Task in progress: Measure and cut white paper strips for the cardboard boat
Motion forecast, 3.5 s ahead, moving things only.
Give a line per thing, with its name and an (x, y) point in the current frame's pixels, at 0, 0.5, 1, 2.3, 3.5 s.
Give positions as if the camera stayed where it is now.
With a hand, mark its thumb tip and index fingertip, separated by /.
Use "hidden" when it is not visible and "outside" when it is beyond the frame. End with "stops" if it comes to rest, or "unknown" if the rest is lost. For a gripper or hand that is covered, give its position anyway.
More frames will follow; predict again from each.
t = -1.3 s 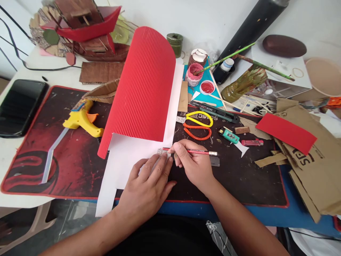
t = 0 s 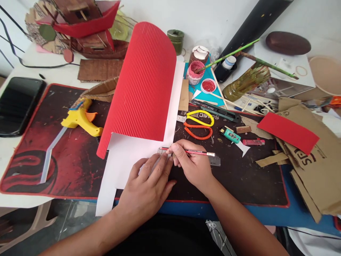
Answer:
large white paper sheet with red corrugated back: (141, 112) (141, 112) (141, 112) (141, 112) (141, 125)
red pencil: (188, 151) (189, 152) (188, 151) (216, 158) (216, 157)
left hand: (173, 178)/(172, 159) (173, 178)/(172, 159) (173, 178)/(172, 159) (174, 177)/(172, 157) (165, 175)/(168, 155)
right hand: (173, 143)/(169, 156) (173, 143)/(169, 157) (173, 143)/(168, 156) (203, 147)/(193, 158) (204, 146)/(194, 157)

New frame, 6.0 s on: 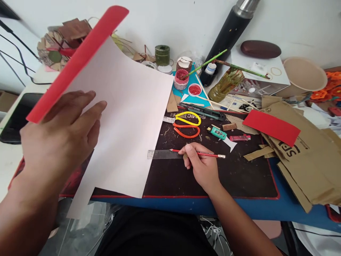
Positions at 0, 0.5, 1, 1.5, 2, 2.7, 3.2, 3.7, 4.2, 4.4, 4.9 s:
large white paper sheet with red corrugated back: (117, 107) (96, 89) (95, 92) stops
metal ruler: (175, 154) (175, 154) (173, 151) (170, 149) (169, 148) (170, 149) (170, 149) (167, 149) (171, 149) stops
red pencil: (198, 153) (199, 153) (193, 150) (191, 151) (189, 151) (191, 153) (191, 152) (181, 143) (167, 139) stops
left hand: (107, 121)/(107, 104) (116, 133)/(120, 120) (138, 151)/(151, 144) (141, 162)/(150, 152) (142, 162)/(151, 149) (142, 162)/(152, 149) (143, 163)/(154, 149) (142, 163)/(151, 152) stops
right hand: (186, 144)/(180, 155) (187, 143)/(181, 154) (182, 141)/(175, 153) (179, 141)/(173, 152) (178, 141)/(171, 153) (179, 143)/(172, 154) (179, 141)/(173, 153) (166, 133)/(160, 146) (154, 131)/(151, 143) stops

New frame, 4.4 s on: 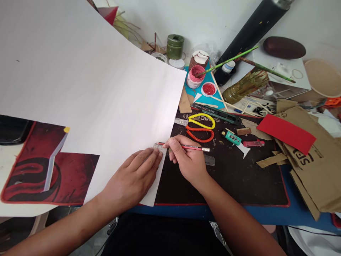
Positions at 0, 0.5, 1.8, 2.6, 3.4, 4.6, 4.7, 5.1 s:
large white paper sheet with red corrugated back: (99, 91) (99, 91) (99, 91) (99, 91) (92, 85) (90, 100) stops
metal ruler: (184, 155) (184, 155) (185, 155) (186, 152) (187, 149) (184, 153) (183, 152) (185, 148)
red pencil: (184, 146) (183, 147) (183, 147) (212, 151) (216, 153) (211, 155) (209, 153) (211, 148)
left hand: (153, 169)/(161, 157) (153, 169)/(162, 157) (152, 169)/(162, 156) (154, 166)/(165, 153) (160, 165)/(165, 148) (160, 168)/(162, 150) (160, 167)/(162, 149) (160, 165)/(162, 148)
right hand: (170, 138)/(164, 149) (169, 138)/(163, 149) (168, 137)/(162, 150) (203, 137)/(191, 149) (209, 141)/(194, 151) (200, 142)/(189, 154) (200, 140)/(188, 152) (201, 136)/(190, 147)

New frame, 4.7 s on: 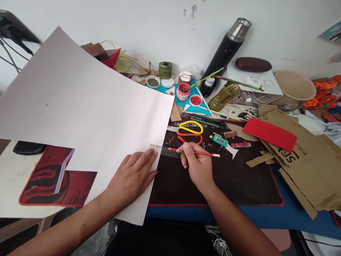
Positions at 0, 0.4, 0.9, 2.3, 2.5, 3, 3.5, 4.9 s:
red pencil: (194, 152) (195, 148) (196, 152) (197, 148) (196, 149) (178, 141) (173, 142) (173, 142)
right hand: (184, 141)/(177, 153) (186, 138)/(179, 148) (186, 142)/(179, 153) (188, 138)/(181, 150) (184, 138)/(178, 151) (164, 133)/(160, 145) (161, 134)/(157, 145) (160, 134)/(157, 145)

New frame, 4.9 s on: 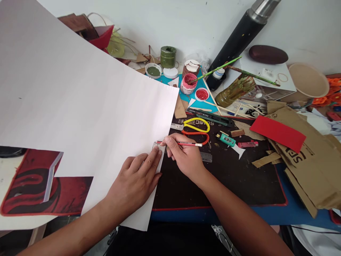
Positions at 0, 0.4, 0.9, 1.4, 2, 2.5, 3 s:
metal ruler: (183, 152) (183, 153) (181, 153) (179, 158) (179, 169) (180, 175) (177, 177)
red pencil: (180, 144) (186, 146) (198, 149) (188, 147) (198, 156) (202, 166) (204, 168)
left hand: (158, 170)/(161, 153) (158, 169)/(161, 152) (157, 170)/(162, 154) (153, 173)/(160, 164) (157, 186)/(166, 178) (155, 187)/(166, 179) (144, 187)/(152, 172)
right hand: (165, 135)/(160, 146) (172, 137)/(167, 149) (185, 139)/(179, 151) (174, 138)/(168, 150) (186, 145)/(179, 157) (190, 154)/(182, 166) (193, 157)/(184, 168)

